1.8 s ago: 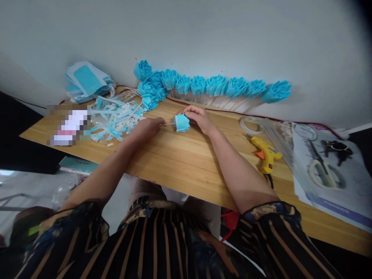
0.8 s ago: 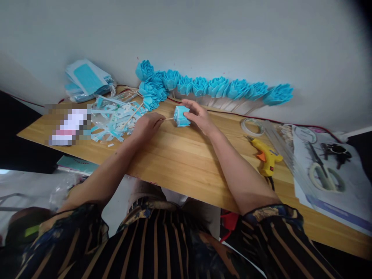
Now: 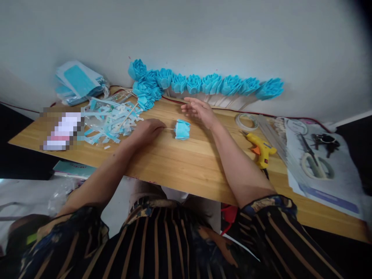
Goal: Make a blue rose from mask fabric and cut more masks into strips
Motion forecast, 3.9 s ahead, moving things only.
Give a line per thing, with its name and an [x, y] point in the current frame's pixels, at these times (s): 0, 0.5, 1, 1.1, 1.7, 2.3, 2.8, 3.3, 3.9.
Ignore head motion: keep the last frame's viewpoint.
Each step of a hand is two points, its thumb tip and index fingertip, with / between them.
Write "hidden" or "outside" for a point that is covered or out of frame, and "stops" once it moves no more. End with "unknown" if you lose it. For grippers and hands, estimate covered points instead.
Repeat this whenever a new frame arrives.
blue fabric rose on a wooden stick: [183, 129] [182, 130] [182, 130] [182, 130] [183, 131] [184, 132] [184, 133] [187, 135] [189, 136]
left hand: [163, 127]/[165, 128] [169, 120]/[170, 124] [172, 118]/[172, 120] [174, 121]/[174, 123] [179, 126]/[179, 128] [180, 128]/[181, 128] [177, 127]/[178, 127] [179, 130]/[183, 131] [177, 135]/[184, 133]
right hand: [189, 101]/[183, 100] [190, 116]/[187, 111] [187, 125]/[182, 119] [187, 125]/[182, 120] [188, 126]/[184, 125] [191, 125]/[188, 125] [191, 125]/[188, 125] [191, 124]/[189, 125] [193, 121]/[191, 123]

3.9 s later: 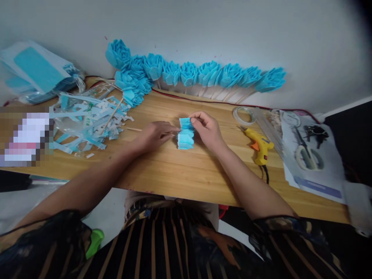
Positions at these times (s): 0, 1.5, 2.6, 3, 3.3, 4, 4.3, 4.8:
left hand: [173, 134]/[180, 132] [175, 136]/[173, 142] [174, 136]/[180, 137] [173, 136]/[178, 130] [172, 136]/[183, 132] [169, 128]/[180, 127] [170, 129]/[181, 129] [172, 130]/[179, 134]
right hand: [191, 119]/[188, 121] [186, 131]/[183, 132] [187, 136]/[182, 135] [189, 136]/[182, 137] [190, 134]/[185, 135] [192, 128]/[182, 122] [190, 129]/[181, 127] [190, 129]/[184, 134]

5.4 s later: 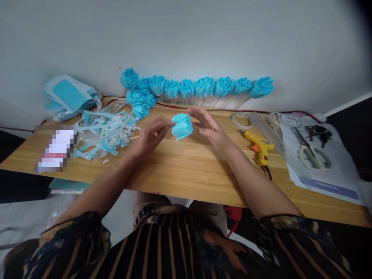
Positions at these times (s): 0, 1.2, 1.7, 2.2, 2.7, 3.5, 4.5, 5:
blue fabric rose on a wooden stick: [182, 126] [201, 114] [199, 116] [198, 114] [193, 109] [211, 105] [193, 131] [185, 115]
left hand: [168, 128]/[176, 125] [198, 130]/[197, 127] [197, 129]/[194, 130] [196, 126]/[191, 129] [193, 124]/[195, 127] [192, 131]/[191, 128] [192, 135]/[186, 132] [193, 130]/[187, 122]
right hand: [197, 130]/[191, 108] [213, 105]/[193, 111] [207, 107]/[190, 113] [210, 105]/[189, 111] [207, 118]/[192, 117] [214, 109]/[215, 88] [184, 151]/[196, 97] [191, 128]/[185, 129]

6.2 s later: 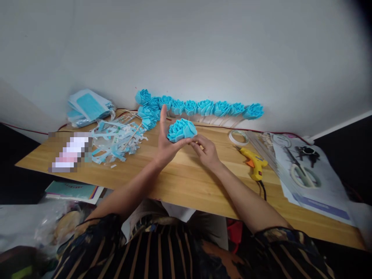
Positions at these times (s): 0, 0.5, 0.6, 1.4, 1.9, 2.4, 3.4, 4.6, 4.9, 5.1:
blue fabric rose on a wooden stick: [182, 130] [193, 123] [191, 127] [191, 133] [192, 121] [196, 115] [195, 124] stops
left hand: [193, 141]/[163, 104] [191, 151]/[164, 104] [192, 151]/[167, 104] [199, 144]/[194, 122] [197, 130]/[194, 109] [195, 135]/[195, 133] unknown
right hand: [190, 143]/[187, 144] [198, 137]/[193, 139] [198, 138]/[192, 141] [191, 152]/[190, 114] [194, 128]/[189, 109] [204, 113]/[200, 104] [184, 136]/[183, 114] [186, 139]/[196, 91] [189, 133]/[199, 89] [189, 132]/[200, 89]

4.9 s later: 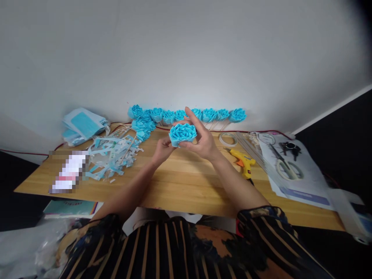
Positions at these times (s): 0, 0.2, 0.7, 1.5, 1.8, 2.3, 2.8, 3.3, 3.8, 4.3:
blue fabric rose on a wooden stick: [183, 134] [183, 134] [180, 130] [184, 136] [178, 133] [179, 133] [181, 134] [179, 127] stops
left hand: [183, 145]/[179, 145] [183, 145]/[179, 144] [182, 142]/[179, 141] [183, 145]/[180, 143] [179, 141]/[176, 141] [175, 139]/[175, 138] [177, 140]/[177, 140] [175, 137]/[174, 137] stops
right hand: [177, 146]/[183, 106] [178, 145]/[184, 106] [180, 151]/[191, 99] [178, 147]/[183, 108] [178, 155]/[182, 105] [174, 153]/[179, 108] [174, 144]/[177, 113] [177, 149]/[184, 106] [174, 147]/[183, 107] [178, 145]/[183, 109]

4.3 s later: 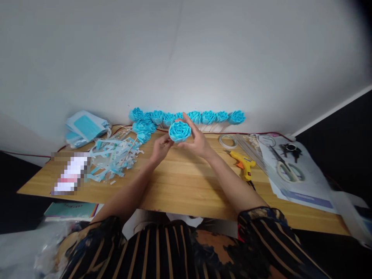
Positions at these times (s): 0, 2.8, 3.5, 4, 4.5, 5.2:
blue fabric rose on a wooden stick: [180, 132] [175, 128] [184, 139] [180, 131] [180, 137] [179, 131]
left hand: [174, 141]/[174, 142] [173, 139]/[174, 142] [183, 148]/[181, 145] [182, 146]/[180, 148] unknown
right hand: [177, 147]/[182, 112] [197, 132]/[192, 113] [180, 145]/[177, 147] [190, 145]/[192, 118] [171, 150]/[182, 113] [186, 146]/[187, 121]

